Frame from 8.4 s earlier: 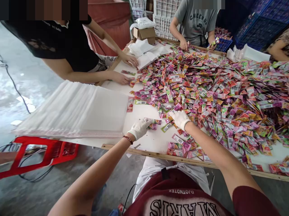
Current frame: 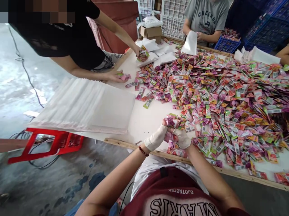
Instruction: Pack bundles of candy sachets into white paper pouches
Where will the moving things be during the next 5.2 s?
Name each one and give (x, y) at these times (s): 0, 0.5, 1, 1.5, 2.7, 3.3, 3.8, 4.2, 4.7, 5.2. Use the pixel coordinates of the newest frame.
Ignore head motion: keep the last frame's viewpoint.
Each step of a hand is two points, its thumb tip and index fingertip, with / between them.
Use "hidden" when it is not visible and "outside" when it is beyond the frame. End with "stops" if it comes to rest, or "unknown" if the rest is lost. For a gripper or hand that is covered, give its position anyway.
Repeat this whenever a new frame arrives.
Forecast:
bundle of colorful candy sachets: hidden (179, 139) (172, 133) (167, 128) (168, 126) (177, 104) (173, 95) (167, 95) hidden hidden
white paper pouch: hidden (118, 112) (146, 121) (144, 125) (142, 125) (165, 114) (170, 105) (168, 104) (161, 120) (156, 117)

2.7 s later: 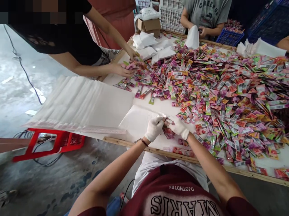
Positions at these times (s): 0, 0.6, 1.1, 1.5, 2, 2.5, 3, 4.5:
bundle of colorful candy sachets: (168, 124) (176, 102) (171, 92) (165, 92) hidden hidden hidden hidden
white paper pouch: (141, 123) (165, 112) (169, 103) (167, 101) (161, 118) (155, 114) (156, 115) (157, 110)
left hand: (164, 120)/(167, 122) (162, 104)/(161, 107) (156, 91)/(154, 96) (153, 84)/(150, 90) (163, 114)/(162, 109) (167, 122)/(169, 115) (163, 126)/(168, 120) (155, 118)/(148, 118)
right hand: (169, 123)/(167, 122) (183, 105)/(187, 108) (186, 91)/(194, 95) (183, 98)/(192, 105) (177, 132)/(176, 130) (169, 130)/(167, 129) (177, 129)/(176, 130) (169, 118)/(171, 110)

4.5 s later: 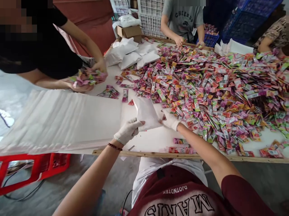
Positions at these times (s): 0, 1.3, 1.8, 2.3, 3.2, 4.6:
white paper pouch: (147, 113) (142, 65) stops
bundle of colorful candy sachets: hidden hidden hidden hidden (162, 97) (168, 117)
left hand: (145, 121)/(139, 122) (175, 121)/(177, 119) (170, 115)/(174, 111) (170, 127)/(170, 122) (166, 105)/(163, 100) (164, 120)/(167, 119)
right hand: (161, 119)/(161, 111) (189, 122)/(184, 118) (193, 115)/(191, 111) (186, 126)/(186, 122) (191, 120)/(187, 116) (169, 107)/(171, 106)

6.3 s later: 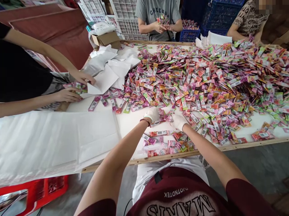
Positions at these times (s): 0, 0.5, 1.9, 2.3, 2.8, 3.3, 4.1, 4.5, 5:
bundle of colorful candy sachets: (161, 115) (156, 115) (150, 129) (148, 136) (156, 136) (156, 142) (159, 143) (162, 148) (159, 130)
left hand: (160, 117)/(160, 114) (155, 119)/(152, 114) (147, 133)/(150, 128) (144, 139)/(147, 135) (154, 140)/(154, 134) (156, 145)/(157, 142) (157, 149)/(158, 143) (155, 151)/(160, 148) (157, 131)/(158, 128)
right hand: (171, 125)/(171, 121) (175, 116)/(174, 113) (168, 131)/(163, 121) (164, 134)/(162, 129) (179, 127)/(180, 124) unknown

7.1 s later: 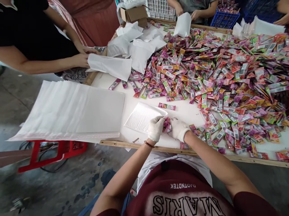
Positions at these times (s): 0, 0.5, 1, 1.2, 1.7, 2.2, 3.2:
bundle of colorful candy sachets: (167, 125) (169, 127) (172, 130) (172, 126) (170, 106) (168, 100) hidden
white paper pouch: (144, 118) (147, 116) (146, 114) (144, 112) (160, 115) (168, 111) (151, 113)
left hand: (165, 119)/(165, 123) (166, 121)/(168, 120) (169, 121)/(171, 121) (167, 118)/(170, 119) (159, 102)/(161, 106) (153, 96)/(152, 103) (167, 125)/(170, 122)
right hand: (168, 132)/(169, 124) (168, 134)/(169, 123) (172, 126)/(169, 121) (169, 122)/(166, 117) (177, 104)/(181, 109) (176, 91)/(188, 95) (162, 130)/(162, 123)

